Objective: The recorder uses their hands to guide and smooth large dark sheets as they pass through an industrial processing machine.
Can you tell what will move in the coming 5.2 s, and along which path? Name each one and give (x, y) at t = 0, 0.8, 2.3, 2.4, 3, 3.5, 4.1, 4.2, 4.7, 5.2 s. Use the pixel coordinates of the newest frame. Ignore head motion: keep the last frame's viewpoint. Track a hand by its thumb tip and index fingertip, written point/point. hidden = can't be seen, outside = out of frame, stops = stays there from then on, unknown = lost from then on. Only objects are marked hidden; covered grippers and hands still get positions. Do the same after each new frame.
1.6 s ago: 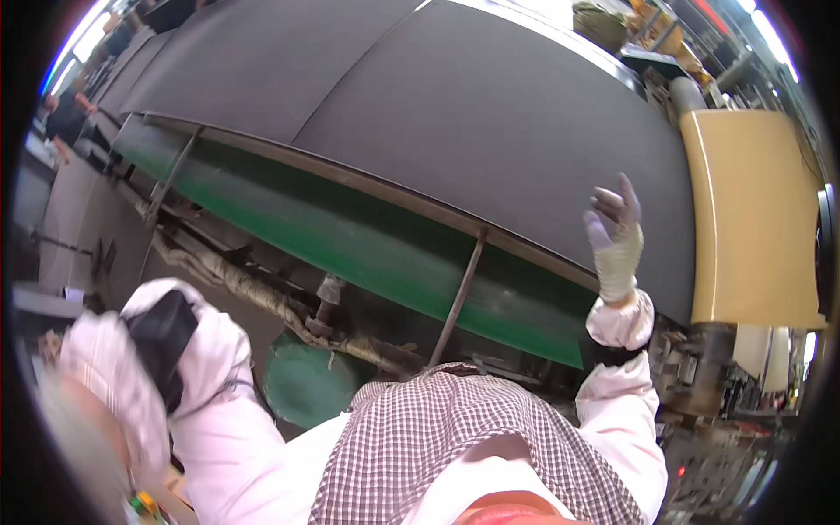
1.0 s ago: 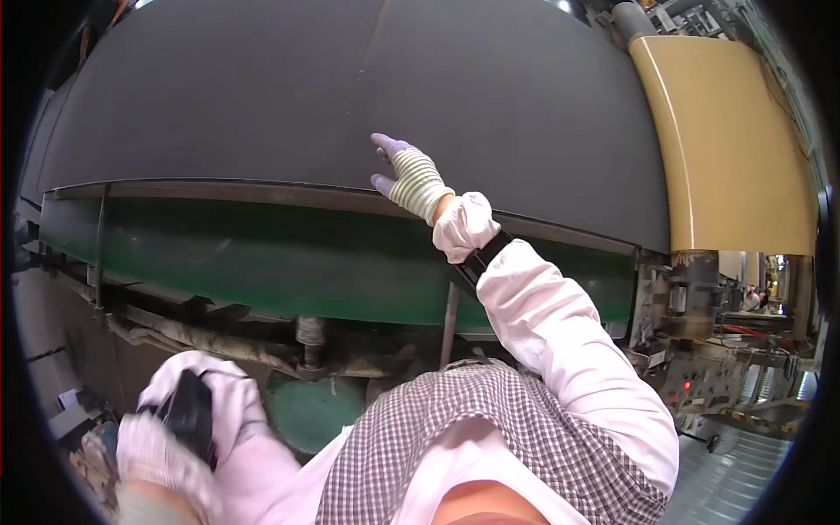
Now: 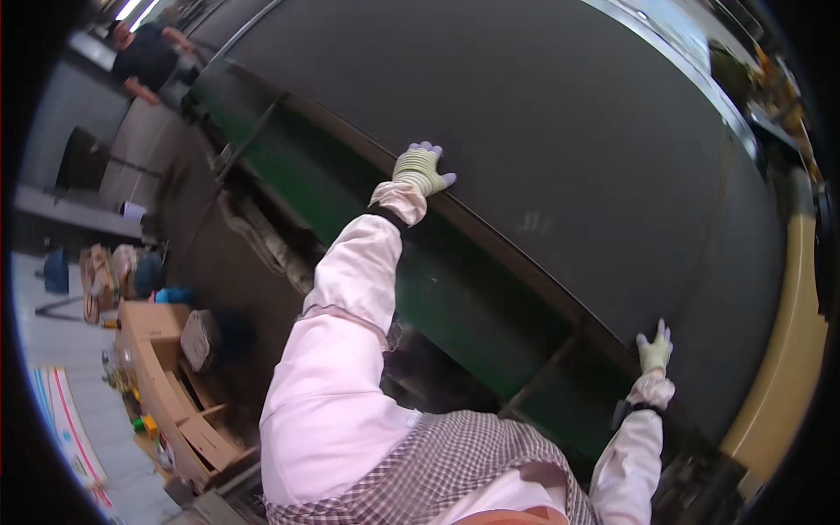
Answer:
large dark sheet: (499, 118) (624, 154) (585, 144) (585, 144) (585, 144) (585, 144) (585, 144) (585, 144) (585, 144) hidden
large dark sheet: hidden hidden (267, 30) (267, 30) (321, 45) (406, 48) (434, 81) (457, 84) (496, 89) (580, 116)
left hand: (451, 179)/(436, 155) (505, 227)/(494, 198) (134, 207)/(111, 207) (148, 205)/(126, 202) (405, 122)/(388, 92) (415, 98)/(409, 84) (430, 161)/(421, 135) (447, 169)/(437, 142) (459, 190)/(453, 165) (552, 240)/(545, 215)
right hand: (637, 338)/(660, 318) (673, 358)/(691, 349) (642, 309)/(660, 284) (635, 305)/(652, 279) (510, 224)/(512, 187) (502, 199)/(514, 173) (607, 285)/(616, 263) (617, 291)/(628, 273) (619, 289)/(637, 278) (646, 330)/(662, 320)

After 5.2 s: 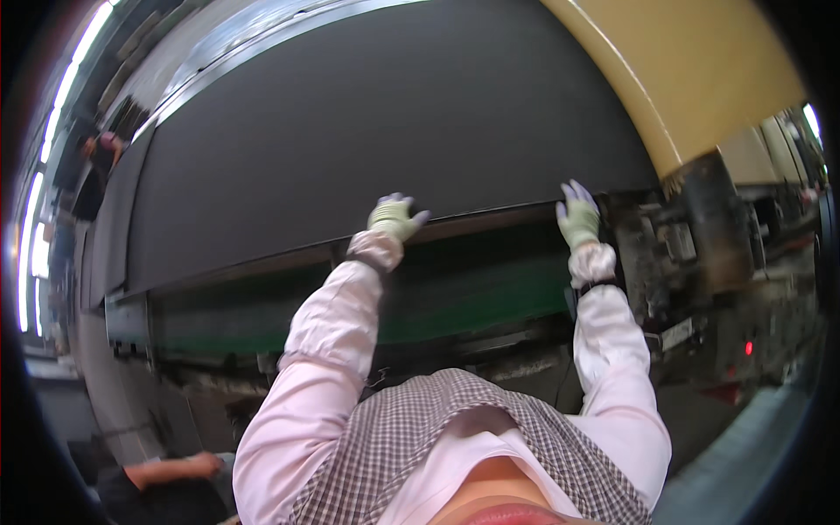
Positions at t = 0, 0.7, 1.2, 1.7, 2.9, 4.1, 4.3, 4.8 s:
large dark sheet: (374, 118) (323, 126) (323, 126) (323, 126) (323, 126) (323, 126) (323, 126) hidden
large dark sheet: (121, 217) (121, 217) (121, 217) (140, 224) (211, 182) (349, 126) (390, 118) (410, 133)
left hand: (426, 216)/(410, 204) (432, 331)/(430, 295) (293, 341)/(271, 322) (206, 239)/(187, 231) (226, 236)/(209, 233) (347, 229)/(327, 214) (404, 218)/(383, 201) (454, 205)/(449, 188)
right hand: (561, 205)/(566, 187) (526, 281)/(528, 259) (407, 280)/(395, 261) (344, 266)/(326, 248) (375, 216)/(376, 190) (576, 182)/(591, 164) (596, 196)/(609, 178) (452, 439)/(465, 434)

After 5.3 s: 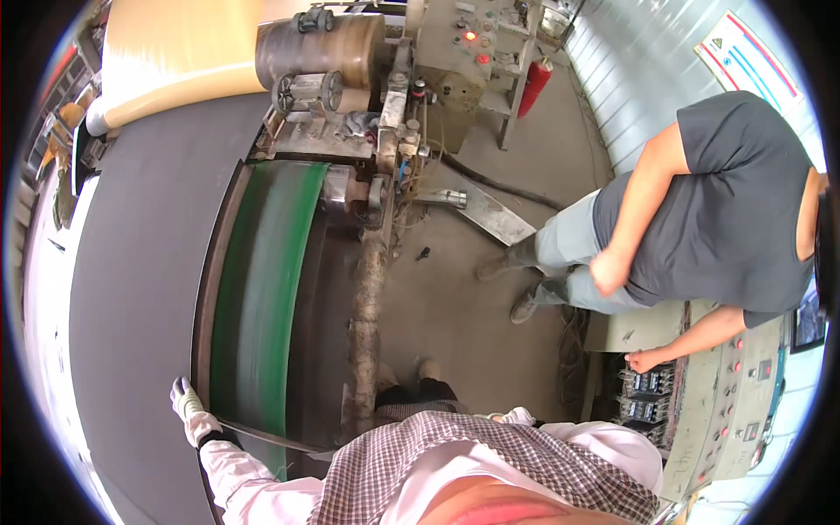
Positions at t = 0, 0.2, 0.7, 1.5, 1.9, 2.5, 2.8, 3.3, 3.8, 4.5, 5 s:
large dark sheet: (138, 289) (147, 271) (139, 331) (140, 314) (140, 314) hidden hidden hidden hidden hidden hidden
large dark sheet: hidden hidden hidden (161, 496) (144, 452) (143, 403) (140, 387) (146, 408) (156, 430) (128, 401) (128, 401)
left hand: (183, 379)/(176, 380) (179, 386)/(171, 387) (175, 429)/(172, 422) (193, 453)/(182, 457) (191, 502)/(188, 510) (196, 455)/(193, 465) (198, 405)/(184, 413) (212, 332)/(197, 330) (203, 462)/(193, 465) (208, 503)/(200, 503) (192, 446)/(177, 434)
right hand: (494, 429)/(493, 428) (472, 439)/(472, 439) (446, 428)/(446, 425) (445, 409)/(444, 404) (395, 448)/(396, 442) (385, 443)/(388, 438) (385, 443)/(386, 438) (394, 448)/(393, 442) (394, 443)/(392, 439) (395, 428)/(396, 423) (400, 423)/(400, 418)

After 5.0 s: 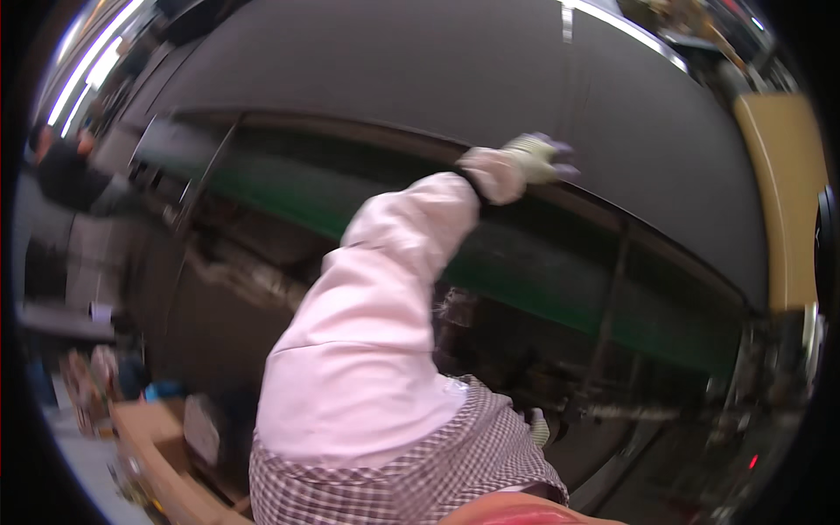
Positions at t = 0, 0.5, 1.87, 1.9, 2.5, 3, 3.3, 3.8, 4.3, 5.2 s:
large dark sheet: (381, 66) (463, 71) (598, 127) (595, 129) (577, 121) (569, 145) (594, 156) stops
large dark sheet: hidden hidden hidden hidden hidden (292, 99) (292, 99) (434, 111) (584, 125) (662, 147)
left hand: (573, 176)/(568, 152) (410, 124)/(392, 121) (687, 263)/(667, 236) (692, 269)/(674, 240) (464, 143)/(460, 120) (548, 186)/(538, 167) (408, 100)/(387, 78) (477, 142)/(459, 123) (591, 182)/(583, 171) (589, 184)/(584, 170)
right hand: (524, 416)/(528, 416) (514, 413)/(522, 412) (504, 415)/(511, 412) (502, 416)/(509, 412) (519, 413)/(526, 410) (524, 417)/(535, 415) (524, 417)/(536, 416) (520, 414)/(533, 418) (508, 411)/(519, 412) (512, 411)/(522, 409)

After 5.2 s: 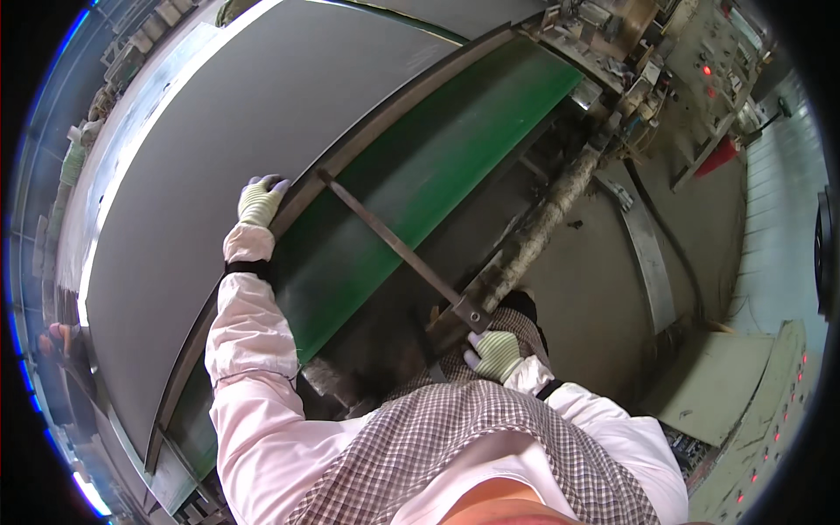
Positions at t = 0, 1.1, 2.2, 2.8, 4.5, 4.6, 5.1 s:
large dark sheet: (223, 138) (315, 67) (264, 136) (264, 136) hidden hidden hidden
large dark sheet: hidden hidden (127, 337) (154, 251) (271, 95) (255, 98) (258, 125)
left hand: (286, 184)/(277, 179) (473, 52)/(452, 43) (218, 273)/(201, 263) (285, 181)/(270, 172) (362, 119)/(335, 122) (386, 104)/(356, 108) (340, 150)/(341, 124)
right hand: (466, 354)/(473, 341) (473, 347)/(479, 339) (485, 338)/(494, 326) (471, 349)/(482, 338) (469, 355)/(469, 357) (467, 352)/(468, 353) (471, 341)/(478, 336)

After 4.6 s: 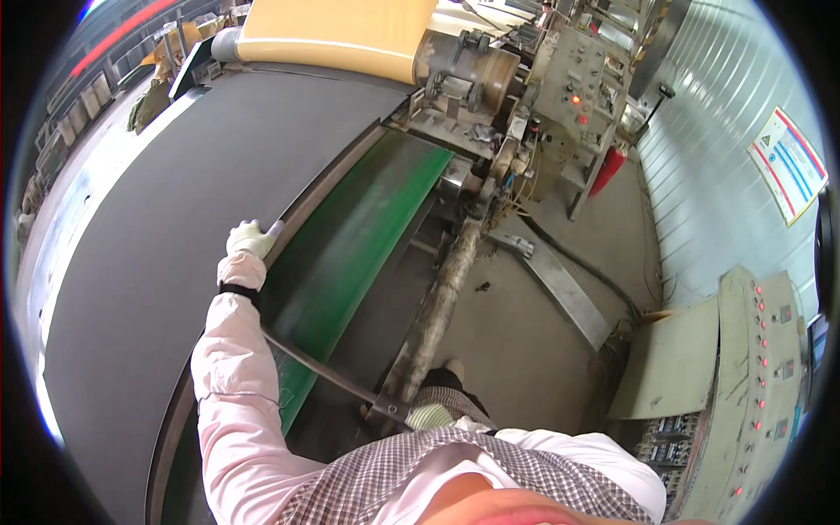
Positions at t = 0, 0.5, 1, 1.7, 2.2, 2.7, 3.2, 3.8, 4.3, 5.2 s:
large dark sheet: (171, 223) (176, 250) (156, 320) (206, 250) (206, 250) (206, 250) hidden hidden hidden hidden
large dark sheet: hidden hidden hidden (100, 453) (105, 368) (117, 318) (137, 305) (150, 273) (148, 304) (167, 276)
left hand: (282, 224)/(258, 230) (250, 271)/(247, 246) (163, 395)/(152, 390) (167, 375)/(145, 375) (209, 296)/(193, 288) (160, 336)/(141, 334) (154, 384)/(145, 386) (204, 319)/(188, 325) (275, 238)/(257, 243) (143, 409)/(124, 410)
right hand: (411, 429)/(412, 430) (410, 419)/(415, 413) (427, 408)/(430, 394) (424, 412)/(428, 402) (417, 430)/(420, 418) (413, 427)/(416, 417) (410, 417)/(418, 410) (409, 418)/(418, 410) (413, 423)/(416, 411) (425, 405)/(430, 393)

